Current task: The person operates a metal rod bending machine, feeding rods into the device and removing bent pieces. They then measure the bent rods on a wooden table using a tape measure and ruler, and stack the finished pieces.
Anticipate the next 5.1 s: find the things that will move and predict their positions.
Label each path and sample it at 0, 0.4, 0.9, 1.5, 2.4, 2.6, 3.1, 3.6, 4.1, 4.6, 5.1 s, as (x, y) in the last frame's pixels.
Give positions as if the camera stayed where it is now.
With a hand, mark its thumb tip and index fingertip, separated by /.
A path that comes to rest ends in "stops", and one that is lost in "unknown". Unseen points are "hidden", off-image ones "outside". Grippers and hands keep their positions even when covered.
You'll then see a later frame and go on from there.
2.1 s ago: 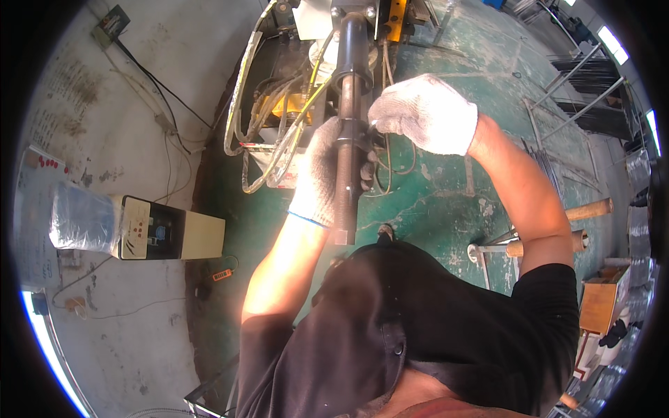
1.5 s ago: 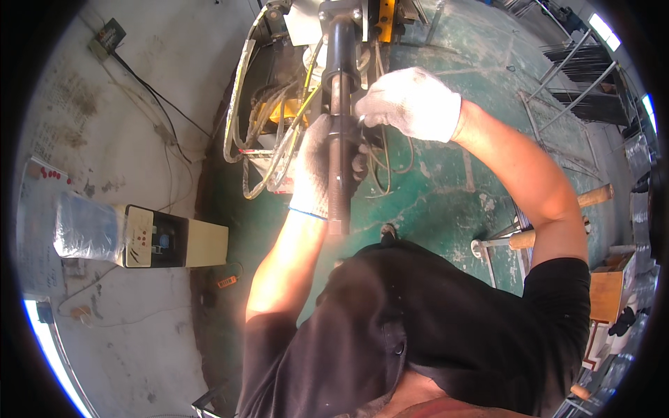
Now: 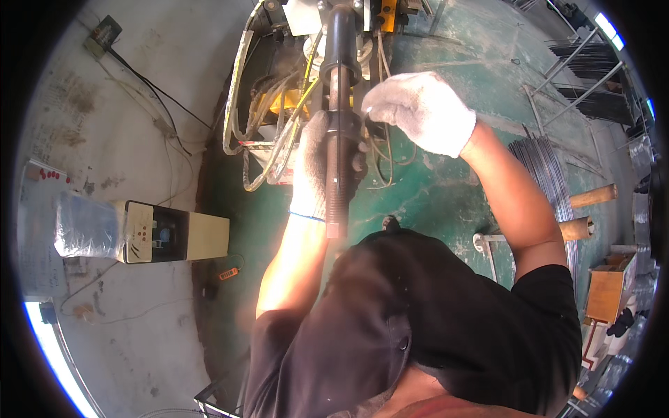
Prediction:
small metal hex key: (365, 113) (360, 116) (354, 114) (386, 90) (416, 46) (432, 72) outside hidden hidden hidden hidden
left hand: (316, 113)/(349, 117) (315, 112)/(350, 119) (321, 112)/(346, 118) (321, 104)/(341, 107) (287, 173)/(298, 168) (337, 203)/(341, 201) (393, 164)/(392, 167) (394, 128)/(392, 131) (435, 148)/(432, 152) (400, 228)/(395, 231) (267, 258)/(252, 252)
right hand: (381, 111)/(372, 104) (374, 114)/(365, 106) (379, 114)/(361, 107) (398, 89)/(408, 91) (417, 55)/(408, 59) (434, 83)/(426, 87) outside outside outside outside (283, 48)/(276, 52)

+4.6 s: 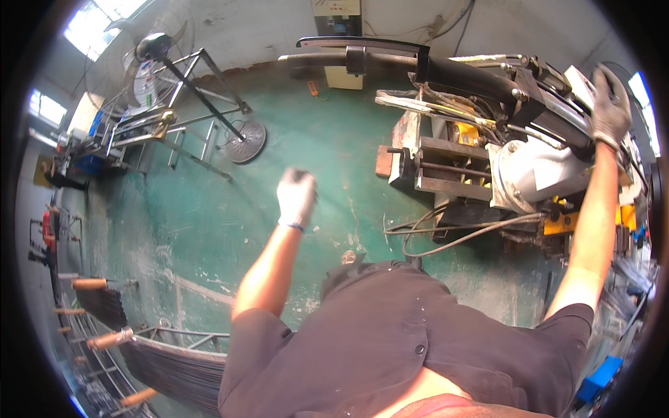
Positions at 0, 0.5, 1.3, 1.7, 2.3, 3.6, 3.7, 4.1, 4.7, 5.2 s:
left hand: (311, 176)/(311, 174) (286, 50)/(293, 47) (284, 72)/(291, 76) (397, 255)/(396, 252) (524, 322)/(522, 320) (628, 252)/(627, 251) (630, 245)/(629, 243) (628, 234)/(627, 232) (624, 230)/(623, 229) (624, 229)/(623, 227)
right hand: (594, 71)/(598, 67) (451, 46)/(458, 54) (437, 69)/(439, 64) (464, 266)/(460, 262) (562, 325)/(560, 321) (607, 290)/(605, 290) (606, 287)/(604, 286) (624, 266)/(623, 265) (647, 201)/(647, 198) (645, 188)/(644, 185)

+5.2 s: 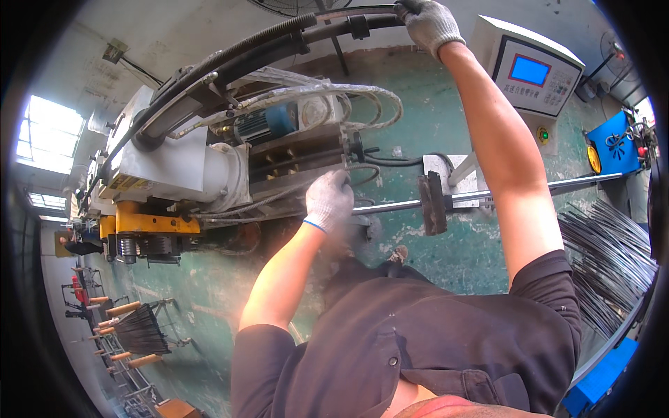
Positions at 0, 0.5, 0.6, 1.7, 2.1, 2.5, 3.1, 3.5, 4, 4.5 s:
left hand: (345, 185)/(346, 182) (345, 185)/(345, 182) (345, 184)/(346, 181) (307, 234)/(309, 233) (260, 300)/(264, 299) (246, 306)/(250, 304) (187, 319)/(190, 317) (186, 340)/(190, 338) (199, 356)/(202, 356) (171, 361)/(173, 360)
right hand: (403, 5)/(398, 1) (399, 5)/outside (401, 4)/outside (343, 202)/(348, 194) (372, 178)/(380, 175) (348, 163)/(356, 157) (231, 250)/(235, 245) (194, 275)/(198, 271) (159, 322)/(158, 315) (161, 327)/(162, 324)

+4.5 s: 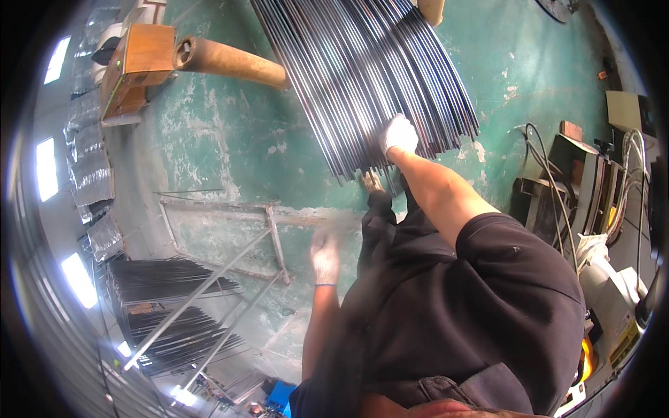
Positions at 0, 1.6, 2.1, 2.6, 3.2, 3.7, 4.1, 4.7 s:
bunch of long metal rods: (366, 63) (391, 107) (390, 167) (481, 343) (532, 373) (547, 360) stops
left hand: (334, 235)/(334, 232) (362, 149)/(364, 152) (399, 144)/(401, 147) (548, 296)/(551, 289) (613, 333)/(617, 328) (628, 253)/(620, 260) (615, 252)/(617, 248) (622, 243)/(618, 246)
right hand: (390, 126)/(397, 125) (431, 251)/(442, 248) (426, 326)/(430, 327) (452, 388)/(455, 389) (488, 389)/(493, 386) (520, 384)/(521, 382) (537, 382)/(538, 377) (540, 375)/(539, 367)

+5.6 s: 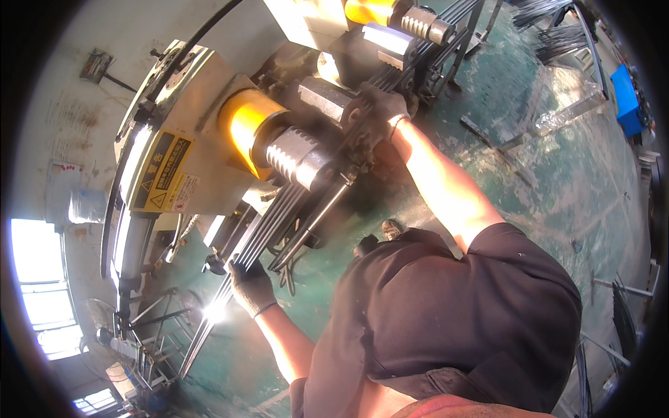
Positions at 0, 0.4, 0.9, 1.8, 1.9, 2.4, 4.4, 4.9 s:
bunch of long metal rods: (350, 120) (350, 134) (354, 133) (304, 180) (295, 191) (263, 231) (367, 102) (367, 102)
left hand: (227, 266)/(232, 254) (220, 276)/(223, 267) (236, 266)/(241, 252) (191, 376)/(193, 368) (188, 377)/(190, 370) (190, 371)/(188, 364) (313, 311)/(312, 304) (314, 274)/(312, 271)
right hand: (363, 86)/(362, 97) (377, 78)/(373, 93) (375, 100)/(374, 104) (408, 209)/(409, 211) (403, 216)/(403, 217) (370, 208)/(370, 206) (438, 228)/(445, 228) (437, 214)/(444, 220)

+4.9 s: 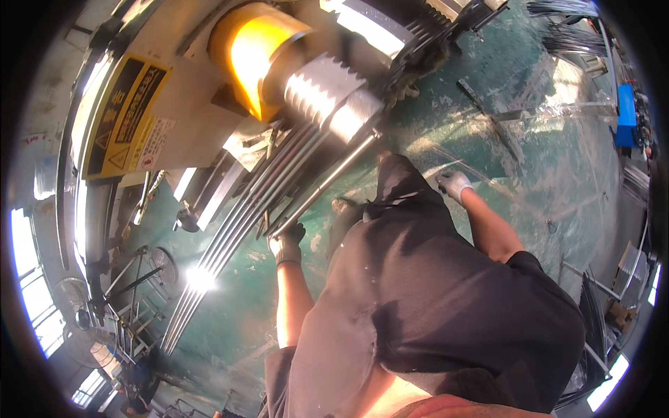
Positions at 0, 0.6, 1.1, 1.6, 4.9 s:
bunch of long metal rods: (408, 54) (408, 54) (408, 54) (408, 54) (410, 38)
left hand: (296, 229)/(294, 225) (349, 198)/(348, 194) (319, 242)/(325, 242) (241, 277)/(236, 275) unknown
right hand: (436, 176)/(441, 183) (430, 107)/(431, 112) (462, 179)/(468, 185) (504, 54)/(505, 50) unknown

